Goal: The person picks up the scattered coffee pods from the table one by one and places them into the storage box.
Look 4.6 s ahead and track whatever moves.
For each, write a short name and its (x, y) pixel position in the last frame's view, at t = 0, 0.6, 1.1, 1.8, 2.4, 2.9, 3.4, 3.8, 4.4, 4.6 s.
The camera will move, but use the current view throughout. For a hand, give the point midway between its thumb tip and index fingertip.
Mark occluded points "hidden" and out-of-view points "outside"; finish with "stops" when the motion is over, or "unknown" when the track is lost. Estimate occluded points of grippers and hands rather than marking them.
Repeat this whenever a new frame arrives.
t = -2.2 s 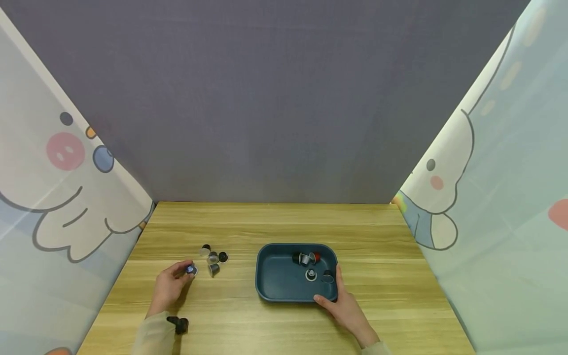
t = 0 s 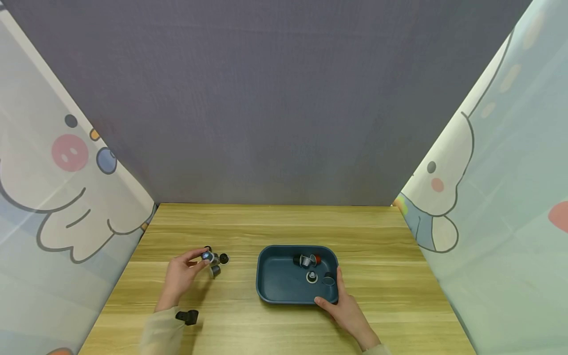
blue coffee pod: (207, 256) (233, 257) (266, 260) (297, 266) (311, 264) (317, 262) (320, 262) (321, 263) (321, 267) (325, 267)
left hand: (202, 260) (231, 261) (266, 264) (300, 271) (315, 269) (320, 268) (324, 268) stops

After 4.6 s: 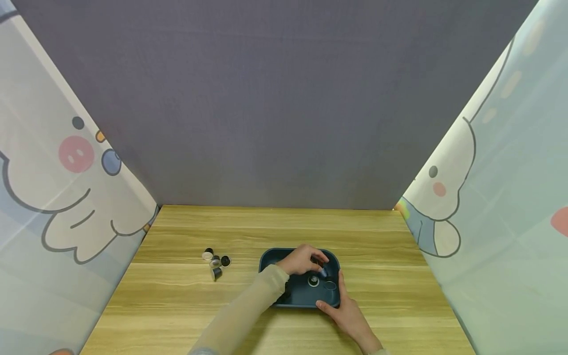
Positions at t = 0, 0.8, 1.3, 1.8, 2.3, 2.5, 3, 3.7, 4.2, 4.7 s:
left hand: (326, 273) (327, 265) (319, 257) (302, 247) (280, 244) (271, 243) (240, 243) (210, 258) (209, 266) (212, 264)

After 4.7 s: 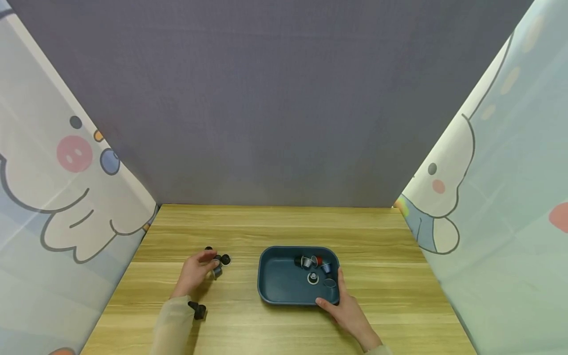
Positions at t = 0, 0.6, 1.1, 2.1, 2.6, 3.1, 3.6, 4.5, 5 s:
gray coffee pod: (217, 259) (217, 258) (217, 258) (216, 254) (218, 248) (226, 247) (232, 248) (244, 245) (257, 246)
left hand: (212, 262) (213, 262) (214, 263) (212, 256) (214, 250) (221, 250) (230, 250) (243, 249) (257, 249)

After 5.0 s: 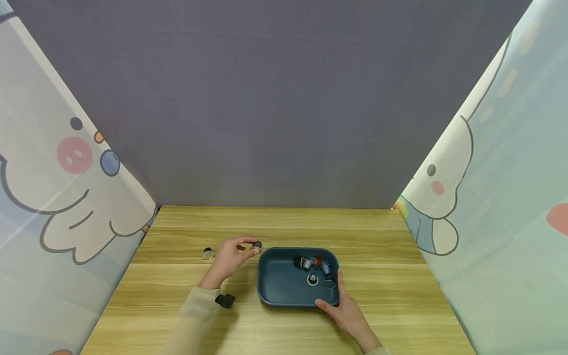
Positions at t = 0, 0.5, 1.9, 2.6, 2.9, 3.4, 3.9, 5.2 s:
gray coffee pod: (257, 247) (273, 249) (311, 258) (320, 266) (321, 270) (321, 273) stops
left hand: (256, 250) (274, 253) (313, 263) (324, 273) (325, 275) (325, 279) (325, 279) (323, 266)

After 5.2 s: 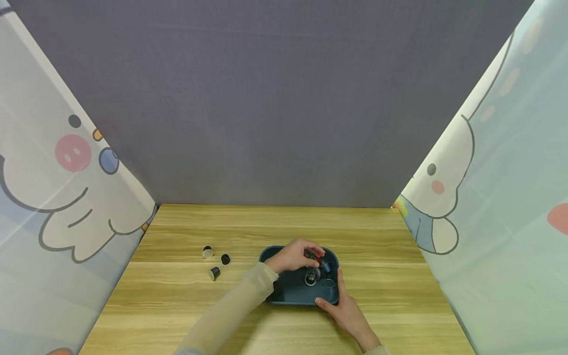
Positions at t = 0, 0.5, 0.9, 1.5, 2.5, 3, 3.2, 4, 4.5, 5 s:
left hand: (323, 264) (311, 258) (295, 254) (266, 254) (209, 262) (209, 271) (210, 274) (212, 280) (212, 280) (211, 275)

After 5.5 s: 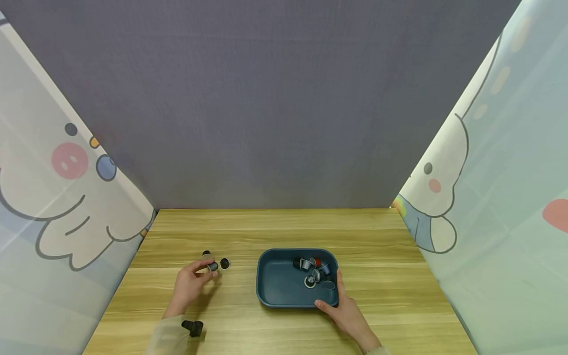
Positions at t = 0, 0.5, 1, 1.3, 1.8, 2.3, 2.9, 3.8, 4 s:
gray coffee pod: (212, 267) (212, 261) (218, 259) (225, 258) (242, 260) (256, 256) (273, 252) (306, 258) (310, 261)
left hand: (209, 273) (210, 266) (217, 264) (224, 264) (241, 265) (257, 263) (276, 258) (309, 264) (313, 268)

